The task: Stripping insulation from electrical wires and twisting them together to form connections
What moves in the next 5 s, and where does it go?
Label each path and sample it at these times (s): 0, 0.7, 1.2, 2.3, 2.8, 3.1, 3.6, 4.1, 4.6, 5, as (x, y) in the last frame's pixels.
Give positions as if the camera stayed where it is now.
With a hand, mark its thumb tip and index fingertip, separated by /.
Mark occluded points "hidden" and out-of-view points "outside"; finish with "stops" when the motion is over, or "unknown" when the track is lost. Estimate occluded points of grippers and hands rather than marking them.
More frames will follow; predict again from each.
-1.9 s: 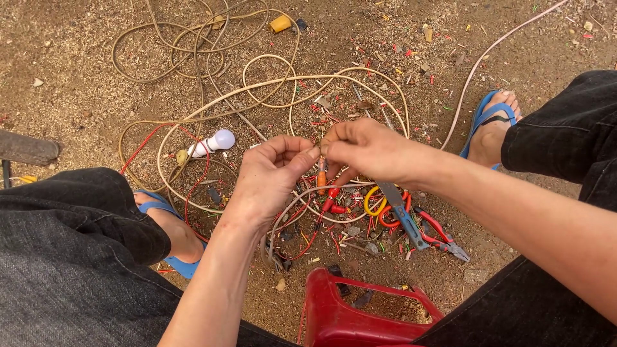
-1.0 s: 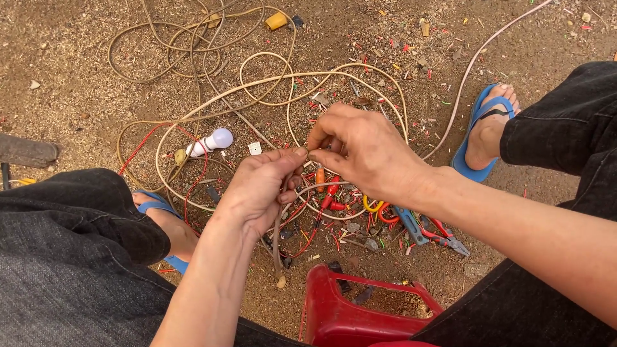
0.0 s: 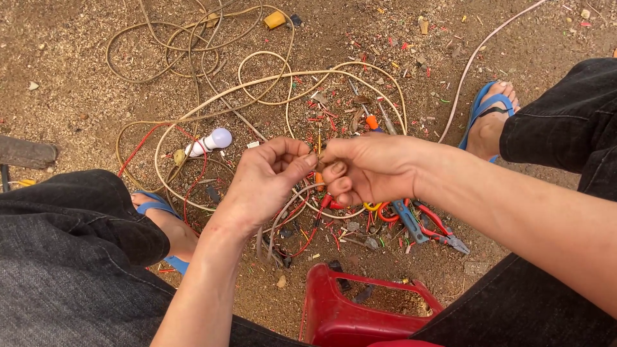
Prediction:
left hand: (310, 161)/(309, 159) (298, 163)/(305, 170) (308, 164)/(308, 163) (294, 166)/(301, 172) (304, 163)/(304, 161) (295, 167)/(301, 172) (297, 167)/(302, 173) (303, 167)/(303, 168) (292, 167)/(300, 172) (293, 166)/(300, 173)
right hand: (321, 159)/(328, 165) (318, 167)/(314, 163) (312, 162)/(318, 166) (317, 163)/(310, 163) (317, 162)/(319, 162) (318, 169)/(321, 173) (319, 165)/(310, 168) (316, 167)/(319, 168) (316, 172)/(308, 166) (316, 172)/(309, 166)

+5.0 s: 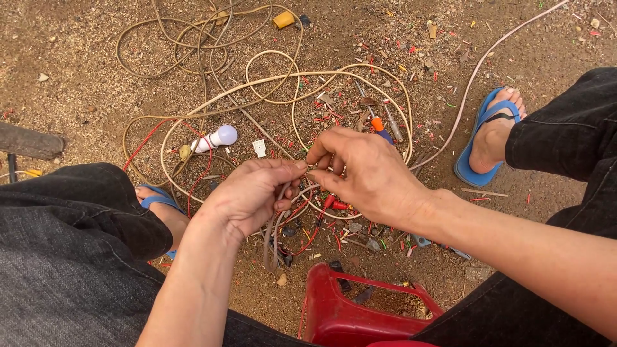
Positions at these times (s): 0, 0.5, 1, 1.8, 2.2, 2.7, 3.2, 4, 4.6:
pale pink electrical cable: (273, 231) (273, 231) (272, 231) (272, 233) (265, 238) (263, 238) (259, 240) (293, 214) (235, 215)
left hand: (298, 166)/(305, 173) (306, 167)/(305, 166) (290, 170)/(289, 172) (309, 184)/(308, 183) (317, 188)/(316, 183) (314, 181)/(315, 184) (307, 187)/(311, 186) (304, 193)/(314, 194) (310, 185)/(315, 181)
right hand: (322, 173)/(314, 166) (324, 167)/(319, 170) (333, 170)/(334, 175) (320, 171)/(314, 173) (327, 179)/(332, 184) (325, 175)/(328, 177) (328, 172)/(324, 175) (321, 178)/(313, 173) (333, 178)/(332, 190)

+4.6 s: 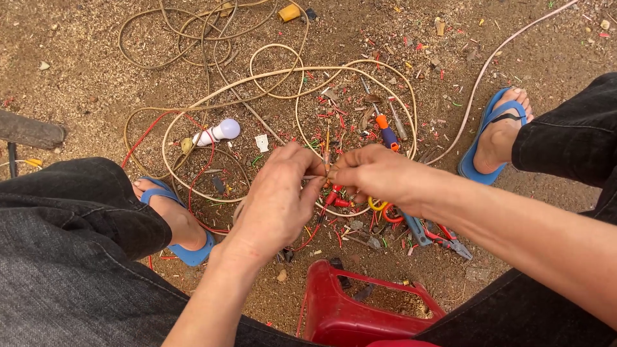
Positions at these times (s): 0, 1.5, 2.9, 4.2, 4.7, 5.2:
pale pink electrical cable: (239, 210) (240, 211) (250, 214) (302, 204) (278, 231) (273, 217)
left hand: (316, 182)/(321, 178) (317, 173)/(322, 169) (319, 168)/(326, 162) (316, 162)/(317, 166) (313, 151)/(313, 156) (287, 149)/(290, 150)
right hand: (339, 176)/(337, 188) (337, 172)/(338, 181) (337, 163)/(339, 172) (331, 165)/(333, 178) (332, 155)/(328, 155) (336, 159)/(333, 165)

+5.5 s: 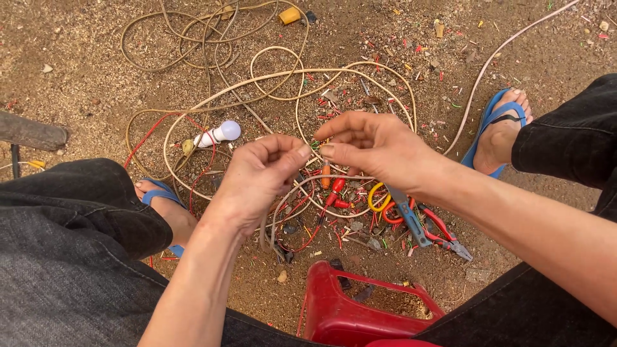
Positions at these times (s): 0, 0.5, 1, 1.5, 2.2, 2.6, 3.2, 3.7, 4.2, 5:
pale pink electrical cable: (274, 224) (272, 230) (245, 208) (301, 209) (291, 215) (290, 213) (329, 217) (361, 214) (374, 216) (388, 230)
left hand: (306, 153)/(309, 157) (314, 169)/(317, 163) (320, 170)/(329, 165) (295, 120)/(296, 108) (275, 117)/(275, 117) (279, 125)/(287, 124) (281, 123)/(289, 125) (297, 129)/(302, 134) (325, 128)/(326, 129) (324, 132)/(323, 132)
right hand: (326, 154)/(321, 141) (328, 151)/(324, 155) (340, 160)/(337, 174) (333, 111)/(327, 115) (290, 113)/(287, 114) (297, 121)/(296, 121) (300, 132)/(295, 132) (309, 143)/(312, 140) (335, 137)/(337, 131) (333, 149)/(331, 145)

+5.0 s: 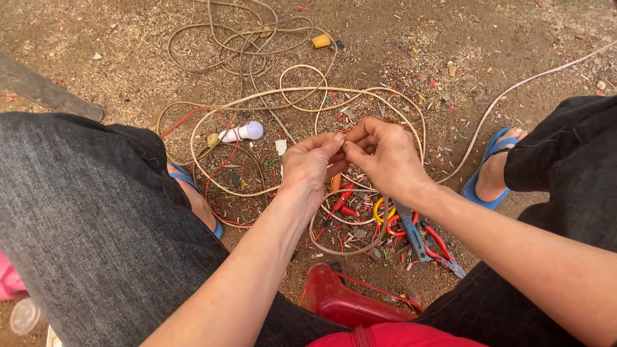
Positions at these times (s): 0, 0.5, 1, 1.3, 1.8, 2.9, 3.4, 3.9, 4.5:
pale pink electrical cable: (384, 227) (374, 232) (378, 232) (370, 232) (374, 231) (328, 227) (293, 222) (290, 219) (268, 218)
left hand: (339, 136)/(337, 136) (321, 144)/(319, 143) (323, 146)/(321, 146) (325, 142)/(325, 143) (322, 147)/(312, 139) (336, 155)/(345, 160) (323, 131)/(337, 139) (319, 122)/(334, 131) (281, 118)/(295, 118)
right hand: (346, 149)/(344, 145) (332, 156)/(330, 153) (336, 158)/(333, 155) (339, 154)/(337, 151) (339, 156)/(335, 155) (332, 142)/(335, 143) (341, 110)/(332, 124) (335, 114)/(324, 113) (378, 190)/(378, 191)

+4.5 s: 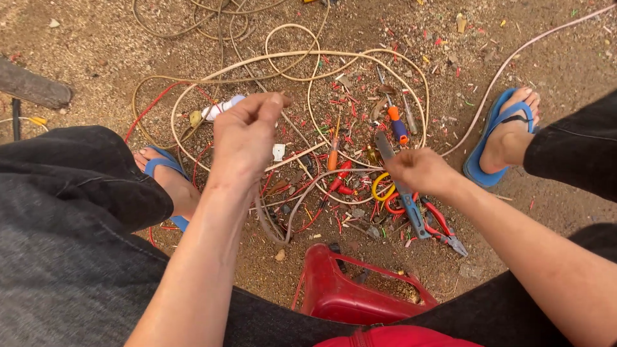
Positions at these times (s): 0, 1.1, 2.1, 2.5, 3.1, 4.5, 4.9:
pale pink electrical cable: (264, 220) (269, 204) (270, 205) (270, 204) (269, 213) (260, 224) (257, 224)
knife with blue handle: (401, 186) (383, 158) (349, 139) stops
scissors with yellow and red handles: (390, 192) (390, 192) (395, 185) (395, 189) (404, 203) (344, 154) (340, 157)
left hand: (271, 101)/(288, 100) (287, 114)/(290, 117) (290, 116)/(295, 117) (291, 120)/(297, 122) (294, 116)/(300, 116) (276, 117)/(280, 116) (287, 121)/(287, 120)
right hand: (387, 170)/(387, 171) (402, 203)/(419, 199) (391, 189)/(392, 199) (387, 190)/(399, 199) (401, 188)/(403, 206) (336, 144)/(336, 186) (336, 157)/(340, 195)

